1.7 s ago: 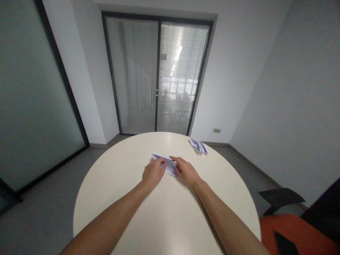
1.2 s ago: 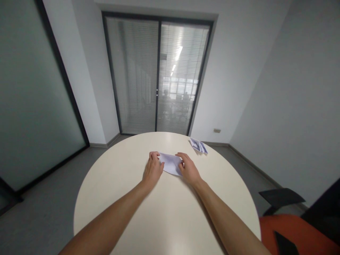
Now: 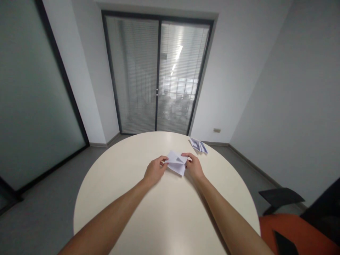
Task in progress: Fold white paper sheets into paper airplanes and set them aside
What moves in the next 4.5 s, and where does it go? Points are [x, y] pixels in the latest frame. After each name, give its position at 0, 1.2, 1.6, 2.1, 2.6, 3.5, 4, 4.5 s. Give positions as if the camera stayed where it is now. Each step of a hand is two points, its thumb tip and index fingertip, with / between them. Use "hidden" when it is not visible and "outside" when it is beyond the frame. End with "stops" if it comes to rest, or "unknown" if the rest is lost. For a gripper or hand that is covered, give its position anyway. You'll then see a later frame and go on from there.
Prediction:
folded white paper: [176, 163] [176, 160] [175, 161] [176, 158] [176, 155] [171, 162] [172, 166] [173, 169]
left hand: [167, 164]/[169, 160] [167, 161]/[166, 156] [165, 158]/[165, 159] [166, 158]/[165, 159] [166, 159]/[164, 156] [163, 164]/[168, 163] [170, 177]/[172, 172] [173, 180]/[174, 174]
right hand: [184, 159]/[181, 156] [181, 158]/[183, 150] [179, 159]/[180, 156] [177, 162]/[177, 159] [176, 162]/[177, 155] [176, 165]/[172, 165] [173, 174]/[173, 176] [177, 169]/[172, 165]

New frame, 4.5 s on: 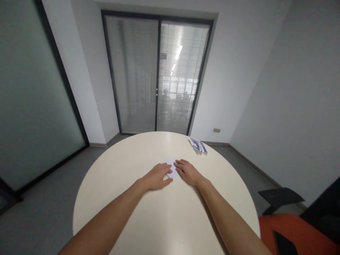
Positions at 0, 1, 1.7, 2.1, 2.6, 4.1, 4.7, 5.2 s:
left hand: [172, 180]/[173, 174] [173, 182]/[176, 176] [172, 180]/[173, 174] [171, 176]/[170, 166] [169, 174]/[171, 169] [166, 166]/[167, 168] [164, 168]/[166, 161] [163, 169]/[170, 164]
right hand: [177, 169]/[172, 165] [177, 168]/[171, 164] [182, 167]/[178, 165] [177, 171]/[172, 169] [174, 178]/[172, 170] [177, 166]/[176, 169] stops

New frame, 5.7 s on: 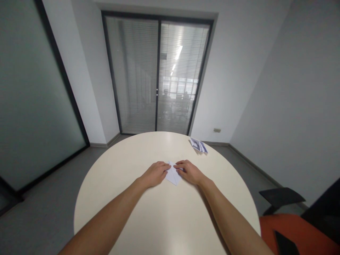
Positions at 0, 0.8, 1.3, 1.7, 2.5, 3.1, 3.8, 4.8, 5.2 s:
folded white paper: [173, 174] [176, 177] [175, 178] [174, 179] [175, 178] [173, 163] [172, 164] stops
left hand: [167, 171]/[172, 168] [170, 177]/[171, 175] [170, 176]/[169, 176] [169, 174]/[169, 174] [170, 172]/[172, 166] [164, 162]/[164, 161] [161, 164]/[164, 165] [164, 166]/[165, 167] [164, 166]/[164, 166]
right hand: [178, 170]/[173, 167] [183, 166]/[181, 167] [181, 168]/[182, 169] [180, 168]/[178, 168] [176, 165]/[174, 162] [176, 169]/[182, 151] [185, 167]/[176, 165] [179, 167]/[180, 170] [179, 165]/[177, 164]

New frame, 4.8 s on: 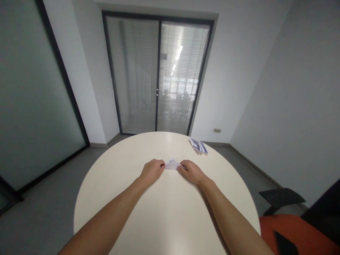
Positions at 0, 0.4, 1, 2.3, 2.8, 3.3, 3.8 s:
left hand: [164, 166]/[165, 167] [164, 166]/[164, 166] [164, 168]/[168, 165] [167, 168]/[168, 166] [167, 168]/[168, 156] [166, 167]/[171, 160] [168, 171]/[174, 168]
right hand: [179, 167]/[180, 170] [179, 165]/[177, 164] [179, 167]/[173, 161] [175, 170]/[173, 166] [178, 164]/[172, 161] [180, 165]/[174, 162] [182, 168]/[176, 167]

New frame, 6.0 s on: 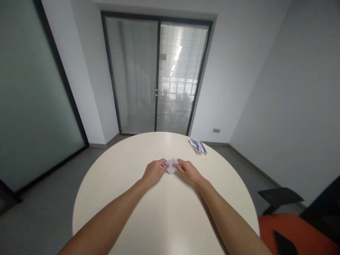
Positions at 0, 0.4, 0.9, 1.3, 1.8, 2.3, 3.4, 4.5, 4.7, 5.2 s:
folded white paper: [171, 166] [171, 166] [171, 164] [170, 167] [168, 161] [166, 155] [171, 166] [169, 169] [168, 169] [170, 166]
left hand: [167, 165]/[168, 166] [169, 163]/[171, 163] [169, 162]/[172, 163] [166, 159]/[168, 160] [155, 152]/[156, 153] [148, 152]/[149, 151] [165, 166]/[170, 163] [166, 170]/[167, 164] [164, 169]/[164, 163] [163, 167]/[162, 162]
right hand: [174, 165]/[176, 169] [173, 165]/[175, 169] [175, 163]/[170, 162] [176, 162]/[172, 162] [181, 158]/[179, 157] [184, 157]/[183, 157] [183, 163]/[181, 163] [174, 172]/[170, 169] [175, 172]/[171, 169] [179, 170]/[177, 163]

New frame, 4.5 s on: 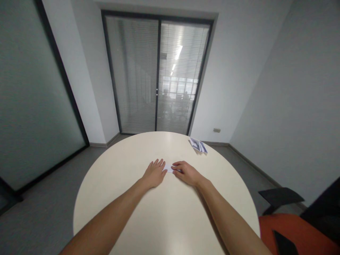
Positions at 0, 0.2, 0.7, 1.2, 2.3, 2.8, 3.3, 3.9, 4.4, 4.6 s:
left hand: [166, 170]/[167, 164] [164, 169]/[164, 163] [163, 167]/[163, 162] [164, 165]/[164, 161] [169, 167]/[168, 168] [169, 166]/[169, 168] [166, 166]/[166, 165] [165, 169]/[170, 166] [166, 170]/[170, 169] [167, 172]/[170, 171]
right hand: [174, 172]/[170, 169] [175, 172]/[171, 169] [180, 170]/[177, 163] [181, 167]/[177, 162] [173, 167]/[173, 167] [174, 167]/[172, 166] [178, 168]/[173, 165] [178, 168]/[173, 161] [176, 172]/[172, 171] [177, 174]/[174, 172]

